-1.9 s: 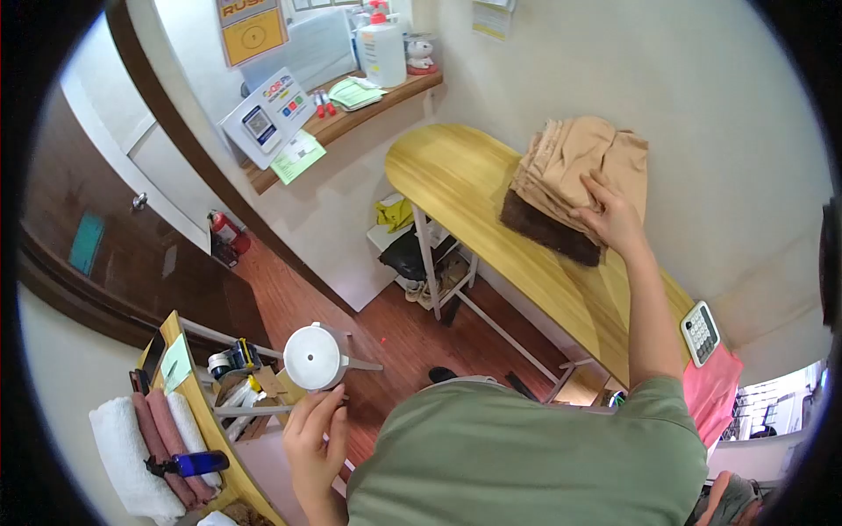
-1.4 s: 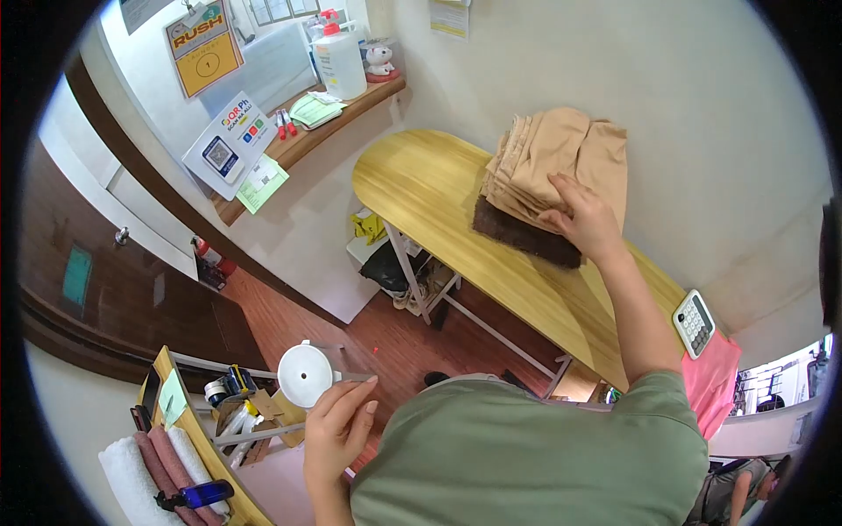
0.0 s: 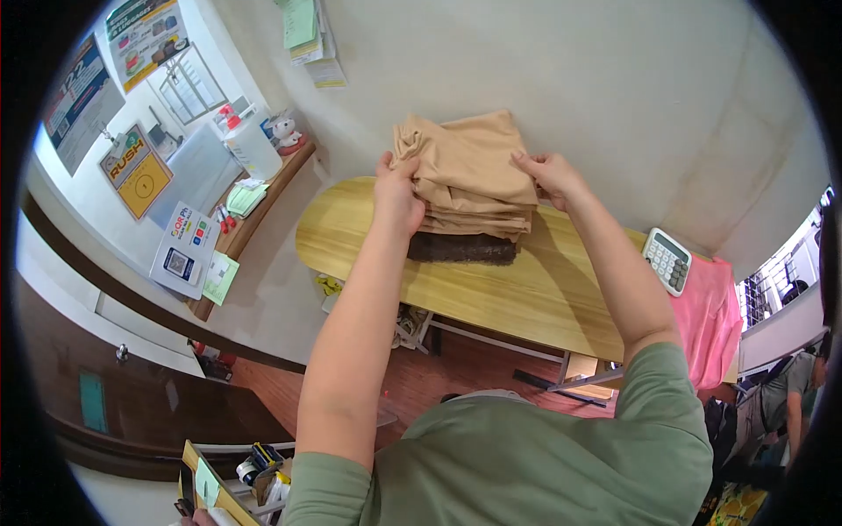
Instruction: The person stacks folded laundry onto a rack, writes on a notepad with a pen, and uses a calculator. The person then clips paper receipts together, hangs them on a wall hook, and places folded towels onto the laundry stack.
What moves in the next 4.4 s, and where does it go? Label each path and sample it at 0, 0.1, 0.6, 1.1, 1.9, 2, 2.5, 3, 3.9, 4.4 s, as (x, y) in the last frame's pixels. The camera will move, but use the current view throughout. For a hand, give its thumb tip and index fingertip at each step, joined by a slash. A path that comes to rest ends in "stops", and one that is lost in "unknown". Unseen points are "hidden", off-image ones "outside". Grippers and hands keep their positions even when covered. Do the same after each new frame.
folded tan cloth: (467, 158) (462, 158) (277, 235) hidden hidden hidden hidden hidden hidden hidden
bundle of folded tan cloths: (471, 210) (471, 210) (471, 210) (471, 210) (471, 210) (471, 210) (471, 210) (465, 161) (278, 283) hidden
left hand: (415, 158)/(400, 148) (404, 153)/(368, 138) (252, 325)/(315, 262) unknown
right hand: (513, 161)/(516, 166) (504, 149)/(509, 159) (353, 197)/(337, 189) outside unknown

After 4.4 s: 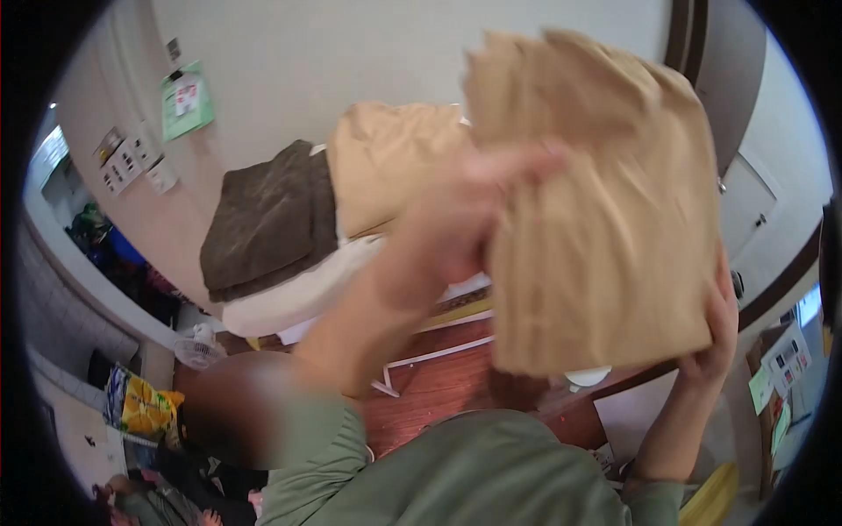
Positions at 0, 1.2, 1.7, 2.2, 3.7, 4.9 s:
bundle of folded tan cloths: (603, 210) (679, 247) stops
left hand: (548, 154)/(559, 147) outside unknown
right hand: (727, 294)/(711, 221) (718, 433)/(733, 401) unknown

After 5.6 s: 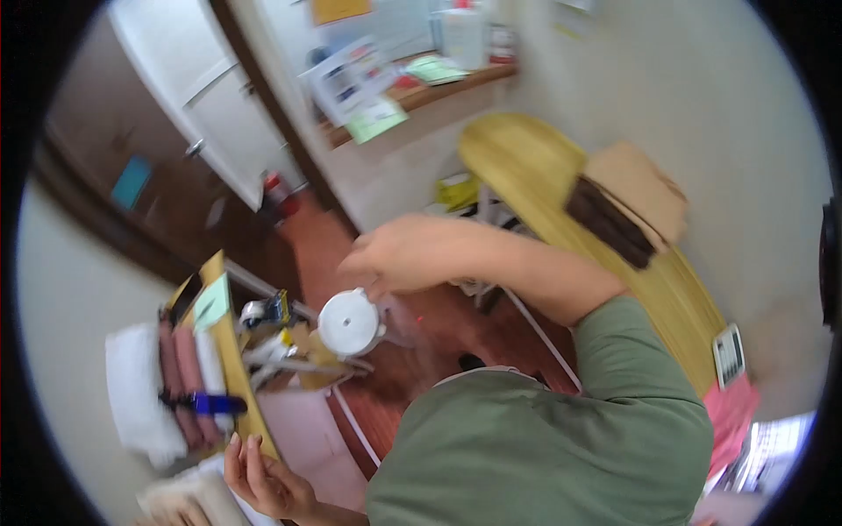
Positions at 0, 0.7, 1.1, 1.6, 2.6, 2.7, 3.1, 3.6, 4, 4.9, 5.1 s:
folded tan cloth: (638, 191) (639, 181) (639, 176) (639, 158) (391, 314) (374, 330) (355, 366) (319, 416) outside hidden hidden
folded dark brown fuzzy towel: (608, 224) (608, 224) (608, 224) (608, 224) (626, 200) (623, 202) (621, 200) (533, 158) (223, 209) hidden hidden
left hand: (257, 460)/(243, 440) (366, 320)/(376, 302) (340, 351)/(343, 336) (487, 334)/(496, 312) (378, 286)/(418, 268) (364, 296)/(404, 277) (326, 324)/(364, 300) (272, 431)/(287, 393) outside unknown
right hand: (380, 296)/(354, 275) (643, 205)/(646, 201) (637, 213)/(637, 197) (654, 170)/(652, 157) (585, 212)/(608, 169) (600, 224)/(616, 177) (614, 250)/(610, 196) (562, 130)/(547, 121) (265, 115)/(255, 123) unknown

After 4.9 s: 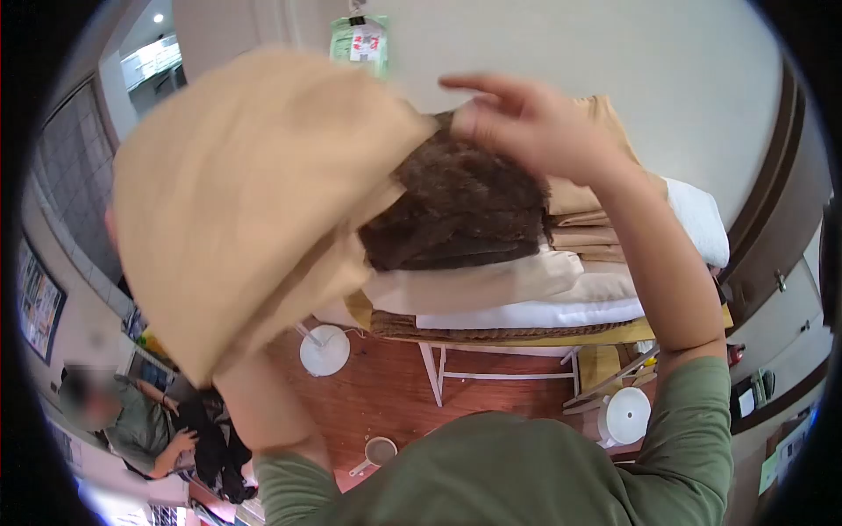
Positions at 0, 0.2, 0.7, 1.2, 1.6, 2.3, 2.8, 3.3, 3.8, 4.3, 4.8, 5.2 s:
folded tan cloth: (263, 204) (434, 78) (509, 88) (477, 78) (484, 156) stops
pen: (709, 306) (709, 306) (709, 306) (709, 306) (709, 306) (709, 306) (709, 306) (708, 305) (732, 303) (720, 293) stops
left hand: (164, 194)/(226, 152) (308, 42)/(369, 35) (411, 69)/(447, 98) (379, 93)/(417, 108) (467, 31)/(466, 11) (513, 153)/(524, 128) (646, 360)/(660, 350) (694, 338)/(702, 321) (702, 340)/(711, 315) stops
right hand: (454, 124)/(452, 83) (527, 12)/(489, 23) (565, 80)/(543, 71) (539, 71)/(514, 65) (558, 104)/(558, 66) (597, 165)/(603, 129) (730, 305)/(731, 306) (706, 305)/(707, 307) (716, 294)/(714, 295) (707, 292)/(705, 300) stops

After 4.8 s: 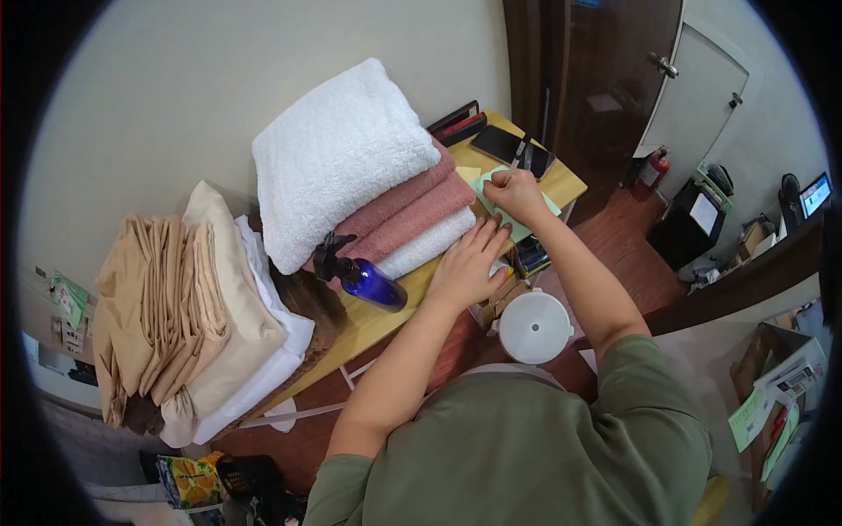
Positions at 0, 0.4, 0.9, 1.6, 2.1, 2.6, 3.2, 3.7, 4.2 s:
pen: (514, 160) (524, 155) (520, 154) (522, 155) (520, 154) (532, 153) stops
right hand: (488, 187)/(497, 190) (493, 179)/(500, 184) (494, 184)/(503, 191) (494, 181)/(502, 187) (496, 181)/(504, 186) (502, 176)/(513, 184) stops

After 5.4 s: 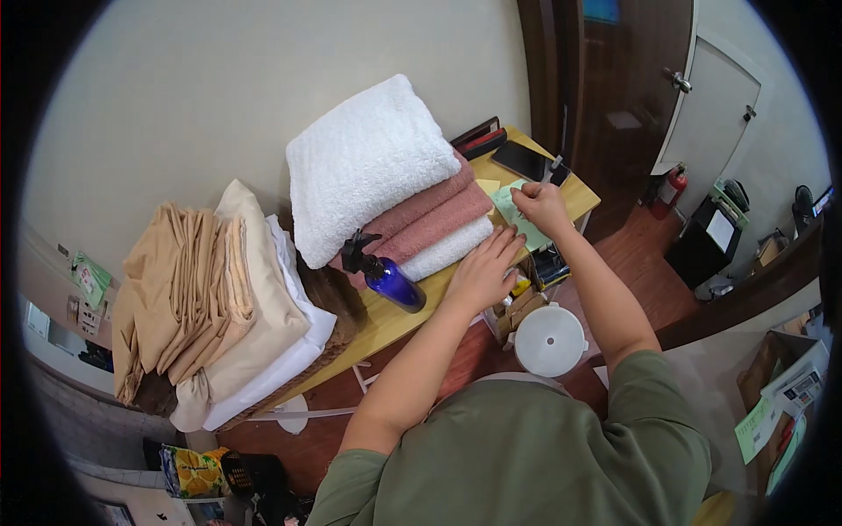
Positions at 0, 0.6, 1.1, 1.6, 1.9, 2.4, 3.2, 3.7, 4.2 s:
pen: (547, 176) (538, 173) (546, 169) (547, 175) (546, 174) (546, 172) (555, 168) (541, 178) (579, 169)
right hand: (512, 190)/(523, 207) (510, 198)/(520, 206) (516, 188)/(523, 198) (518, 195)/(526, 204) (519, 193)/(528, 201) (520, 192)/(529, 199) (525, 187)/(531, 199) (509, 199)/(520, 211) (548, 179)/(549, 185)

